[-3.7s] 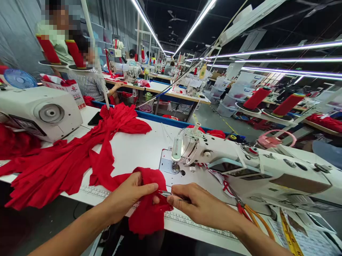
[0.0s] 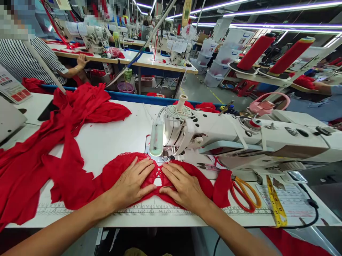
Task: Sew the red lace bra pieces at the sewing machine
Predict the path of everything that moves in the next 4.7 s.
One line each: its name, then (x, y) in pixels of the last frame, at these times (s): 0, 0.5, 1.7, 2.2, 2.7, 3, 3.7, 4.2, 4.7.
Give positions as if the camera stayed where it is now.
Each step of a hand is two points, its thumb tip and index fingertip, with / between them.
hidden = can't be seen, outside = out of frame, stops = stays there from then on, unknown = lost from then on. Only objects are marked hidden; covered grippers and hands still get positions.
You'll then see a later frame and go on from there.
thin metal pick tool: hidden hidden hidden hidden hidden (169, 170) (162, 173) (161, 173) (171, 171)
left hand: (155, 184)/(157, 166) (152, 182)/(160, 170) (154, 184)/(156, 161) (154, 184)/(154, 163) (153, 182)/(157, 170) (154, 183)/(158, 174) stops
right hand: (161, 188)/(161, 168) (161, 190)/(161, 168) (162, 193)/(164, 173) (162, 193)/(163, 172) (163, 191)/(162, 172) (174, 178)/(168, 171) (173, 182)/(163, 172) (174, 184)/(162, 169) (178, 174)/(170, 171)

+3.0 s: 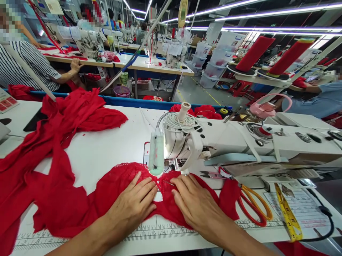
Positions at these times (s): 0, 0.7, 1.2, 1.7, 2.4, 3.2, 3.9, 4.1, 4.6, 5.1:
red lace bra: (159, 193) (158, 194) (158, 194) (158, 195) (158, 193) (158, 202) (157, 204) (156, 204) (158, 193) (160, 197)
thin metal pick tool: (171, 184) (163, 187) (162, 186) (173, 185) (169, 204) (168, 201) (168, 201) (168, 201) (167, 200) (173, 199)
left hand: (154, 200)/(159, 189) (153, 199)/(159, 189) (157, 199)/(161, 189) (151, 200)/(159, 190) (152, 192)/(159, 185) (153, 191)/(159, 178) (154, 194)/(159, 178) (153, 195)/(158, 178) (153, 196)/(155, 182) (155, 186)/(157, 180)
right hand: (177, 193)/(169, 185) (176, 197)/(164, 185) (177, 199)/(163, 182) (182, 189)/(172, 184) (162, 196)/(160, 183) (164, 194)/(162, 182) (162, 196)/(162, 180) (162, 196)/(162, 179) (163, 195)/(162, 180) (188, 185)/(176, 179)

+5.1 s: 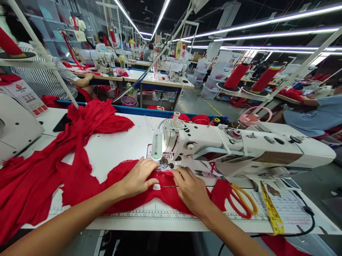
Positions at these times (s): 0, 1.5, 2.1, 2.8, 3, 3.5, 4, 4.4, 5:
red lace bra: (159, 185) (147, 202) (149, 198) (149, 200) (151, 201) (134, 205) (98, 205) (100, 216) (99, 178)
thin metal pick tool: (170, 186) hidden hidden (164, 224) (165, 217) hidden hidden hidden hidden
left hand: (156, 177)/(158, 172) (142, 208)/(148, 207) (145, 200)/(151, 200) (144, 213)/(149, 211) (142, 213)/(149, 212) (126, 184)/(129, 190) (86, 179)/(89, 187) (100, 183)/(102, 191) (128, 194)/(137, 191)
right hand: (182, 176)/(173, 172) (156, 205)/(153, 206) (159, 215)/(158, 225) (158, 205)/(153, 211) (161, 204)/(160, 210) (136, 201)/(142, 203) (103, 196)/(118, 197) (115, 192)/(116, 201) (143, 173)/(138, 176)

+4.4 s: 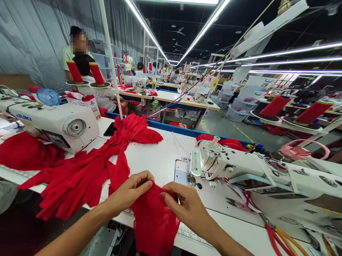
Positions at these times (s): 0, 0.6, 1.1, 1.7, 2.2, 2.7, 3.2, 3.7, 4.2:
red lace bra: (152, 210) (142, 179) (149, 180) (152, 171) (154, 170) (156, 167) (155, 167) stops
thin metal pick tool: hidden hidden (195, 213) (195, 202) (198, 202) (201, 197) (205, 192) (199, 187) (199, 186)
left hand: (156, 182)/(151, 190) (165, 200)/(172, 200) (183, 203)/(185, 199) (186, 190)/(187, 190) (185, 189)/(187, 189) (186, 186)/(192, 185) (183, 183)/(194, 184) (180, 183)/(193, 182) (178, 185)/(194, 182)
right hand: (162, 193)/(162, 202) (175, 184)/(170, 186) (198, 201)/(186, 194) (202, 196)/(191, 187) (203, 195)/(194, 187) (203, 192)/(200, 195) (211, 190)/(205, 193) (208, 195)/(200, 187) (208, 197)/(198, 186)

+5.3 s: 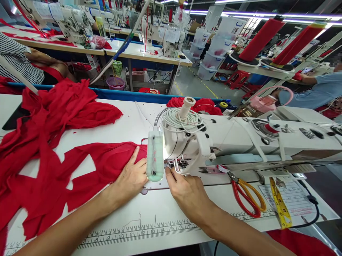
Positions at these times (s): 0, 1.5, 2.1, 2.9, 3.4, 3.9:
left hand: (149, 175)/(159, 169) (150, 176)/(160, 169) (147, 175)/(159, 170) (153, 173)/(164, 168) (151, 175)/(167, 166) (149, 175)/(164, 165)
right hand: (180, 179)/(170, 173) (183, 180)/(169, 169) (183, 179)/(169, 167) (173, 179)/(167, 171) (168, 183)/(164, 172) (166, 185)/(164, 172)

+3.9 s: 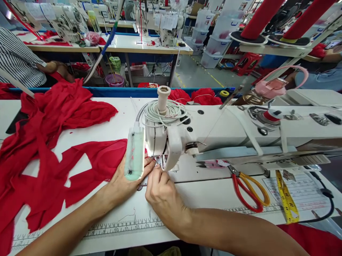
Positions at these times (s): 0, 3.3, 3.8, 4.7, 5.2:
red lace bra: (95, 166) (74, 182) (72, 191) (74, 197) (82, 225)
pink thread snips: (211, 164) (192, 179) (151, 190) (141, 194) (195, 180)
thin metal pick tool: (158, 164) hidden hidden (158, 190) hidden
left hand: (144, 172)/(157, 161) (127, 185)/(130, 173) (125, 178)/(129, 179) (128, 190)/(130, 193) (131, 237)/(145, 223)
right hand: (159, 182)/(157, 169) (206, 181)/(189, 175) (151, 195)/(157, 188) (143, 191)/(153, 199) (149, 230)/(152, 214)

